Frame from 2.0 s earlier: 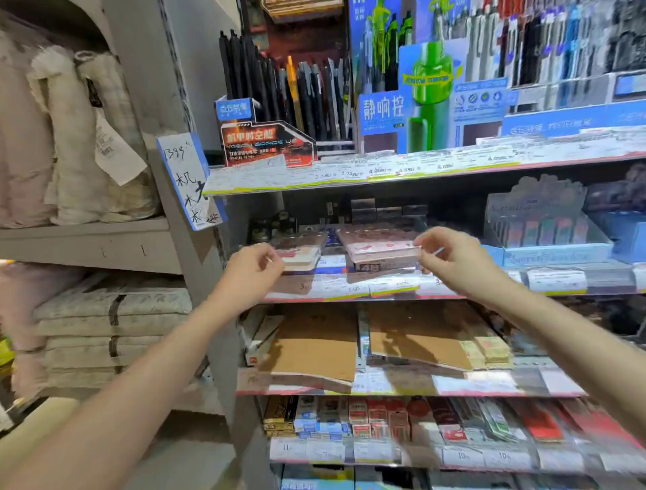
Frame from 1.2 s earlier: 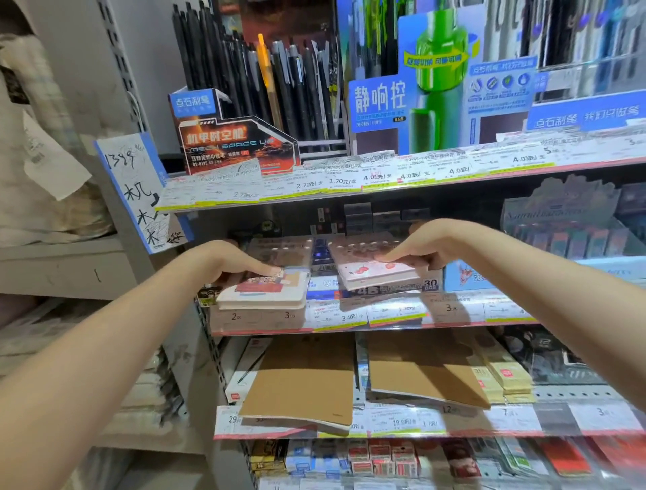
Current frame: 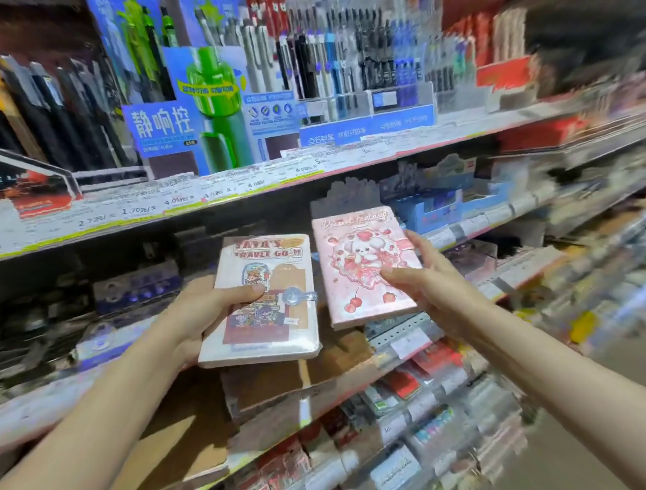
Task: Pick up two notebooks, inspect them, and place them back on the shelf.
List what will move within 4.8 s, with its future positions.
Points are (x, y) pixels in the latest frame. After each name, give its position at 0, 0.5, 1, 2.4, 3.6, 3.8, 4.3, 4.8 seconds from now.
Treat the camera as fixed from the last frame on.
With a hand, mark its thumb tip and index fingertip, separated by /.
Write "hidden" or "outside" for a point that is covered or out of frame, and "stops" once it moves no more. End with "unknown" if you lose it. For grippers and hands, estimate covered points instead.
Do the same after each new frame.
white cartoon travel notebook: (262, 298) (495, 238) (637, 200) outside outside outside outside outside
pink cartoon notebook: (365, 265) (605, 223) outside outside outside outside outside (645, 145)
left hand: (267, 289)/(260, 279) (493, 236)/(494, 231) outside/(636, 194) outside outside outside outside outside
right hand: (379, 274)/(391, 234) (626, 231)/(634, 193) outside outside outside outside outside outside

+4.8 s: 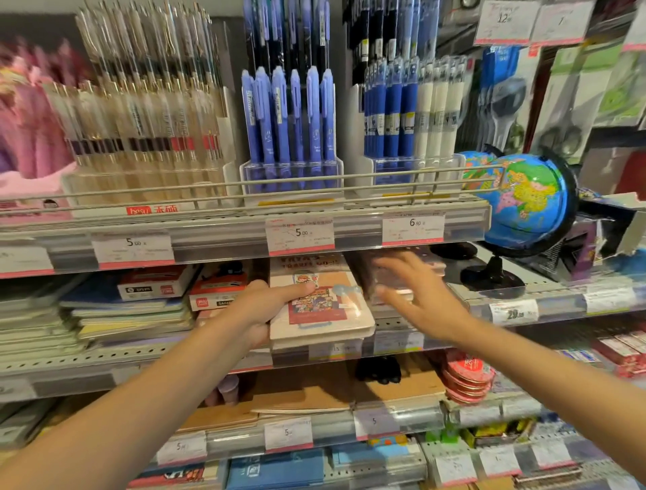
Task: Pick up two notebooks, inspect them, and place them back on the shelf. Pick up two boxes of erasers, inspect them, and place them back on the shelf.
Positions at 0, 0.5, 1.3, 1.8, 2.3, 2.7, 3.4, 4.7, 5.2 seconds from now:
white cartoon travel notebook: (315, 298) (319, 280) (319, 277) (309, 277) (309, 277) (309, 277) (309, 277) hidden hidden
orange and white box with blue mascot: (156, 281) (156, 281) (156, 281) (156, 281) (156, 274) (176, 282) (158, 288) outside hidden
orange and white box with blue mascot: (220, 284) (220, 284) (220, 284) (220, 284) (223, 286) (219, 286) (210, 293) outside outside
left hand: (316, 291)/(299, 291) (324, 272)/(309, 272) (319, 306)/(313, 271) (278, 293)/(276, 268) (166, 285)/(156, 293) (167, 270)/(150, 277) (125, 276)/(129, 273) outside unknown
right hand: (375, 286)/(371, 260) (354, 296)/(341, 276) (341, 296)/(327, 274) (310, 282)/(306, 263) (238, 277)/(259, 290) (218, 280)/(249, 287) (215, 291)/(231, 284) outside unknown

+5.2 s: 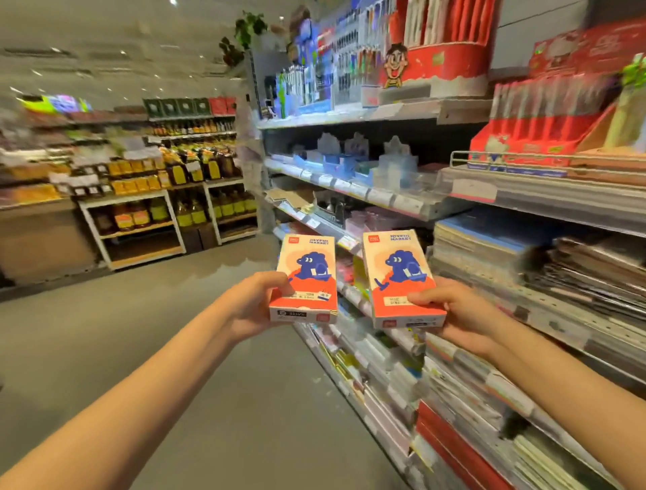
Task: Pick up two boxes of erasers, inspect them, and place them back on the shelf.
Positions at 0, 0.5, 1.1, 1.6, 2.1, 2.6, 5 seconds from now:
orange and white box with blue mascot: (306, 278) (230, 236) (202, 204) (199, 192) (238, 187) (255, 188) (268, 185)
orange and white box with blue mascot: (401, 278) (291, 236) (248, 202) (239, 203) (263, 194) (274, 193) (270, 190)
brown kraft notebook: hidden (284, 193) (284, 193) (284, 193) (284, 193) (284, 193) (298, 194)
left hand: (295, 296)/(312, 285) (220, 246)/(230, 238) (197, 209)/(202, 203) (191, 194)/(197, 191) (231, 188)/(236, 186) (252, 184)/(256, 187) (265, 179)/(266, 183)
right hand: (404, 303)/(389, 284) (284, 247)/(278, 235) (238, 204)/(238, 200) (225, 204)/(231, 201) (250, 194)/(258, 193) (264, 192)/(269, 192) (294, 203)/(296, 194)

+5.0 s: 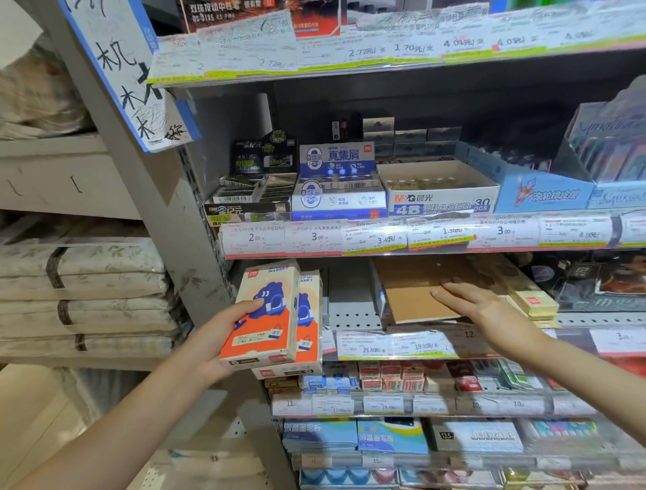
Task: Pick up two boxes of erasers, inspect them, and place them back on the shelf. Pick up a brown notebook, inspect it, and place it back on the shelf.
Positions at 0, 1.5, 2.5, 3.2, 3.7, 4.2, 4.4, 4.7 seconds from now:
orange and white box with blue mascot: (263, 314) (351, 288) (349, 285) (342, 281) stops
orange and white box with blue mascot: (303, 328) (355, 304) (350, 305) (332, 305) stops
brown kraft notebook: (429, 288) (447, 289) (447, 289) (437, 287) (450, 287) (450, 291) (457, 294) (477, 315)
brown kraft notebook: (485, 281) (485, 281) (485, 281) (475, 286) (469, 286) (452, 298) (459, 302) (478, 321)
left hand: (269, 304)/(276, 312) (357, 306)/(344, 275) (356, 315)/(344, 297) (399, 284)/(390, 298) (430, 295)/(414, 289) (413, 303)/(397, 290) (412, 309)/(399, 289) (415, 313)/(424, 315)
right hand: (487, 320)/(434, 291) (346, 268)/(342, 279) (350, 315)/(369, 296) (451, 292)/(450, 278) (448, 297)/(443, 285) (478, 282)/(481, 292) (483, 293)/(481, 296) (511, 316)/(501, 319)

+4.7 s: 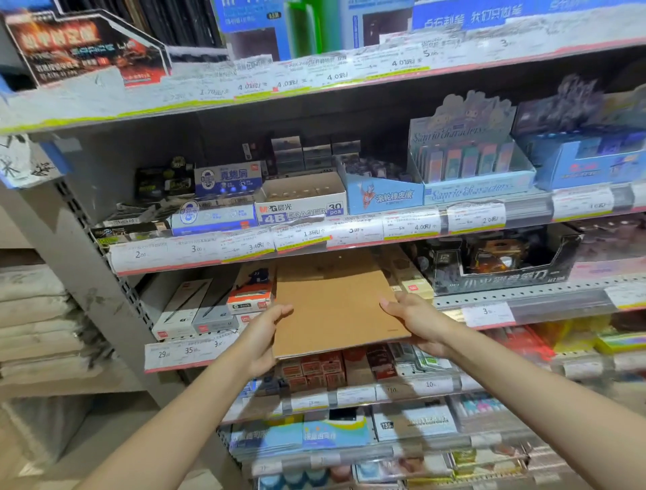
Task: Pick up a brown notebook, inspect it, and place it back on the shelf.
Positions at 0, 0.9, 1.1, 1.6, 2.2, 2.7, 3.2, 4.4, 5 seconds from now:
brown kraft notebook: (335, 303) outside outside outside outside outside outside outside outside
left hand: (294, 308)/(304, 309) (525, 408)/(549, 401) outside outside outside outside outside outside outside
right hand: (378, 302)/(368, 305) outside outside unknown

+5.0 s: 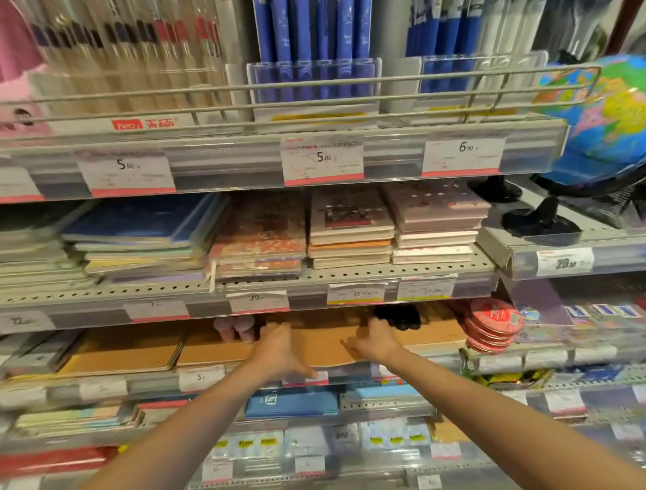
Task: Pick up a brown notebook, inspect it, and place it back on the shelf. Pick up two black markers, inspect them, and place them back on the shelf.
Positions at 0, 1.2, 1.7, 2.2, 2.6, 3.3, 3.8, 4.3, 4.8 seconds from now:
bunch of black markers: (388, 315) (394, 317) (388, 323) (380, 330) (375, 335) (284, 351) (29, 462) outside outside
bunch of black markers: (408, 316) (407, 317) (417, 323) (428, 330) (437, 336) (337, 340) (128, 407) outside outside
left hand: (319, 373)/(292, 332) (402, 312)/(388, 314) unknown
right hand: (343, 338)/(361, 329) (400, 318)/(403, 322) unknown

